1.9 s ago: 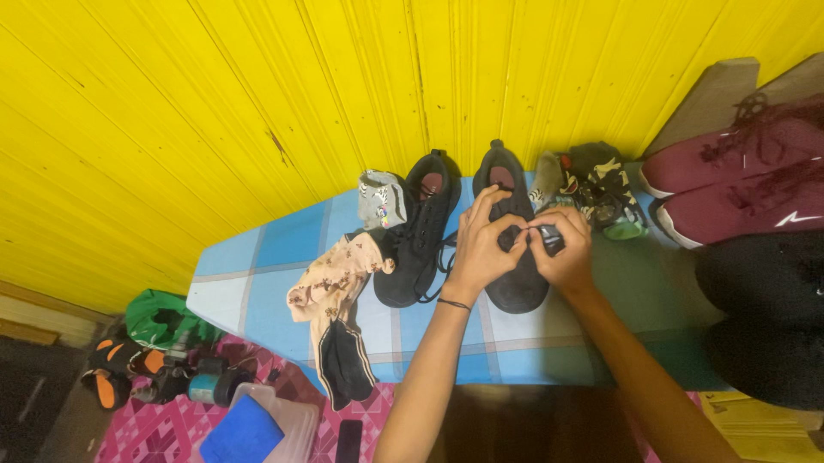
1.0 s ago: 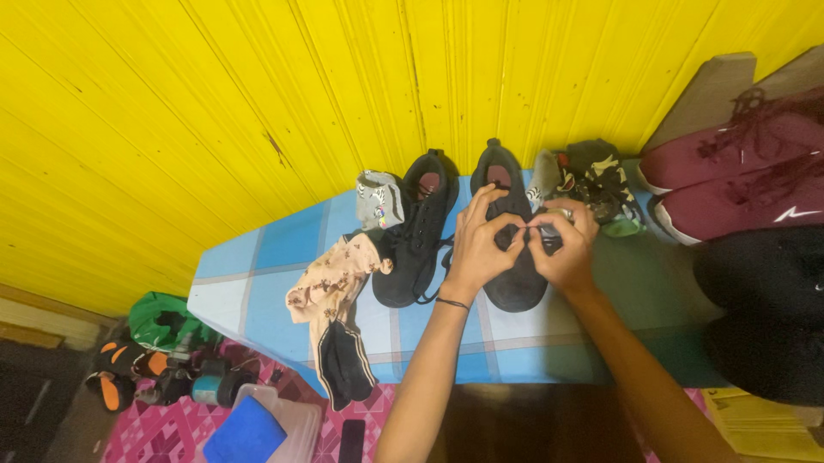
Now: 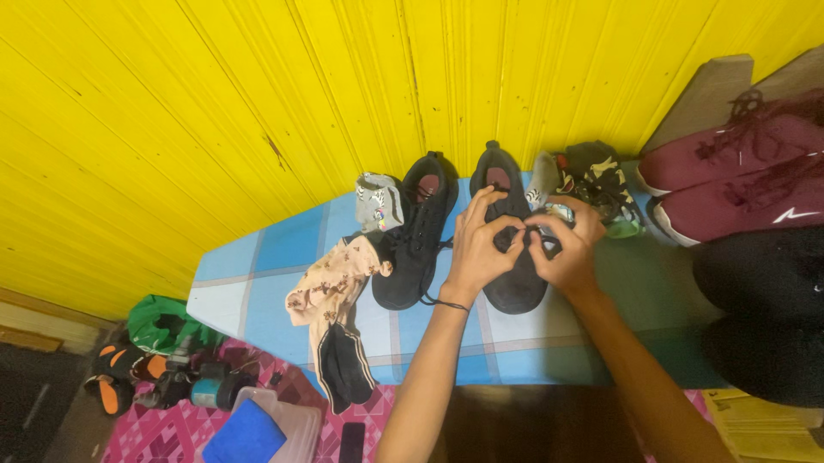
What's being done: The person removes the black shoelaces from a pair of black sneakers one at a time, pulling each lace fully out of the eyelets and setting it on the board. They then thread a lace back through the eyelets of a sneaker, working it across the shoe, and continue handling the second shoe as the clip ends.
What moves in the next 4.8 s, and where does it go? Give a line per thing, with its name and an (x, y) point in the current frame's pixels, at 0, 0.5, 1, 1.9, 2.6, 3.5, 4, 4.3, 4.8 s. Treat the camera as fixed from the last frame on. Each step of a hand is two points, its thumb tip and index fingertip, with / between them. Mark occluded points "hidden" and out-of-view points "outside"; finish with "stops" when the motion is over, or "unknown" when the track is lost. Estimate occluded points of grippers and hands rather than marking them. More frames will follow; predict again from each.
right hand: (534, 237)/(532, 225) (534, 236)/(535, 223) (543, 232)/(547, 216) (542, 232)/(550, 227) (537, 231)/(542, 225) (543, 228)/(550, 222) (543, 232)/(549, 224) (534, 236)/(538, 229) (533, 235)/(534, 225)

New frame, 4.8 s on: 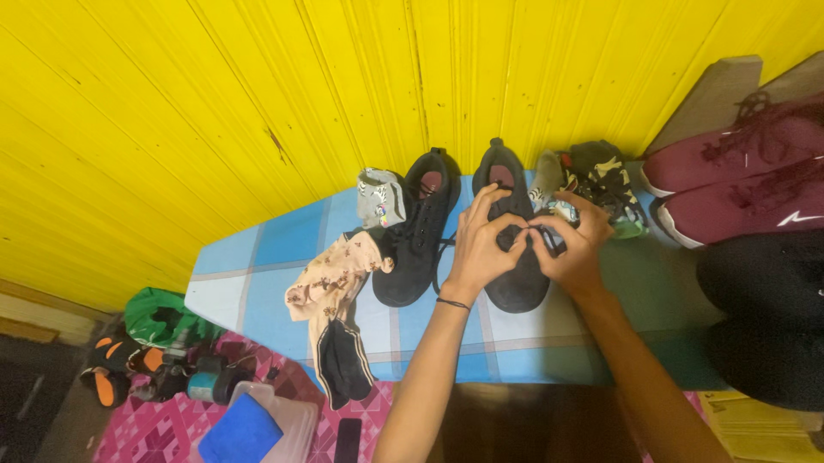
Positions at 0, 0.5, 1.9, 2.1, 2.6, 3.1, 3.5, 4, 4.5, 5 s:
black shoelace: (528, 226) (530, 227) (528, 238) (522, 235) (517, 234) (516, 231) (519, 237) (518, 237) (515, 232) (502, 228)
left hand: (522, 238)/(522, 228) (521, 237)/(522, 228) (506, 253)/(507, 239) (516, 248)/(511, 241) (498, 239)/(497, 222) (487, 233)/(489, 223) (497, 217)/(490, 217) (509, 250)/(510, 242) (500, 261)/(496, 245) (479, 214)/(479, 254)
right hand: (534, 234)/(536, 224) (537, 234)/(542, 220) (570, 223)/(561, 205) (534, 244)/(531, 235) (541, 225)/(542, 219) (549, 237)/(545, 221) (540, 247)/(535, 251) (526, 248)/(526, 239) (533, 243)/(527, 234) (537, 243)/(537, 228)

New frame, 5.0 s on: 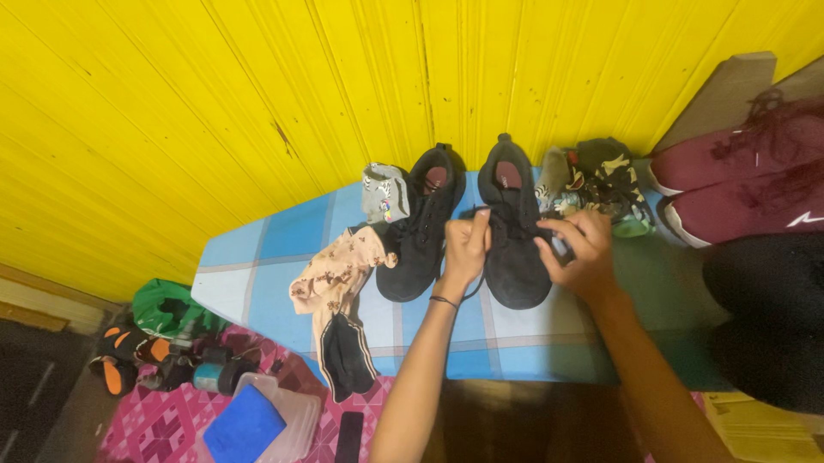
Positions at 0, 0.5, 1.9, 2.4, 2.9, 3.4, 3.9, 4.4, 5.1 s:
left hand: (484, 211)/(483, 252) (495, 227)/(514, 204) (505, 240)/(501, 231) (501, 239)/(498, 230) (503, 249)/(497, 231) (503, 247)/(495, 235) (499, 245)/(489, 238) (497, 243)/(491, 242) (495, 239)/(490, 241)
right hand: (542, 241)/(542, 226) (536, 246)/(527, 233) (523, 243)/(532, 236) (521, 241)/(524, 228) (512, 246)/(517, 238) (514, 248)/(517, 238) (507, 249)/(511, 235) stops

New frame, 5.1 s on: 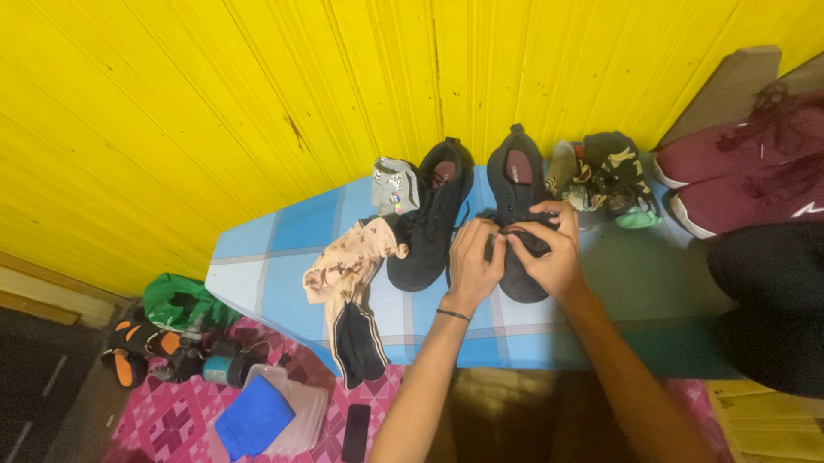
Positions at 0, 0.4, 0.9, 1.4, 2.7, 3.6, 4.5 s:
left hand: (501, 232)/(497, 233) (502, 233)/(498, 228) (503, 228)/(497, 229) (500, 229)/(491, 227) (478, 249)/(464, 220) (500, 233)/(499, 229) (495, 225)/(488, 222)

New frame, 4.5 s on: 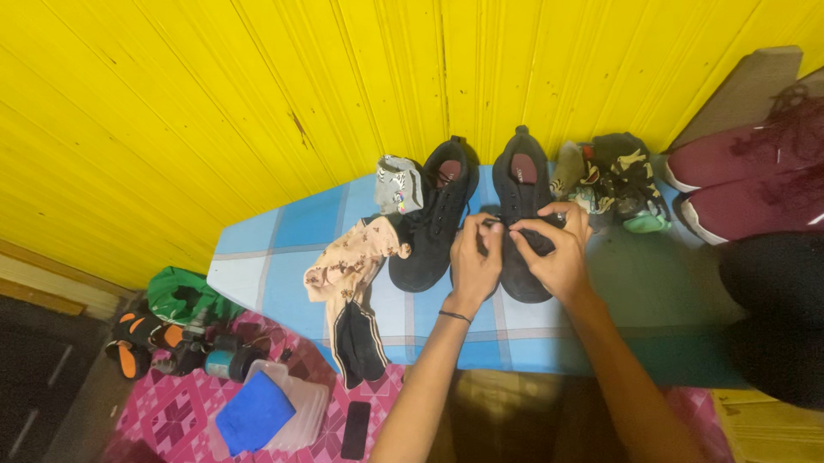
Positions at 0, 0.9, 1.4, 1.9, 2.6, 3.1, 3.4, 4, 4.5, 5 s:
black shoelace: (497, 223) (502, 226) (499, 225) (497, 225) (491, 228) (486, 231) (486, 229) (485, 229) (485, 237) (485, 236)

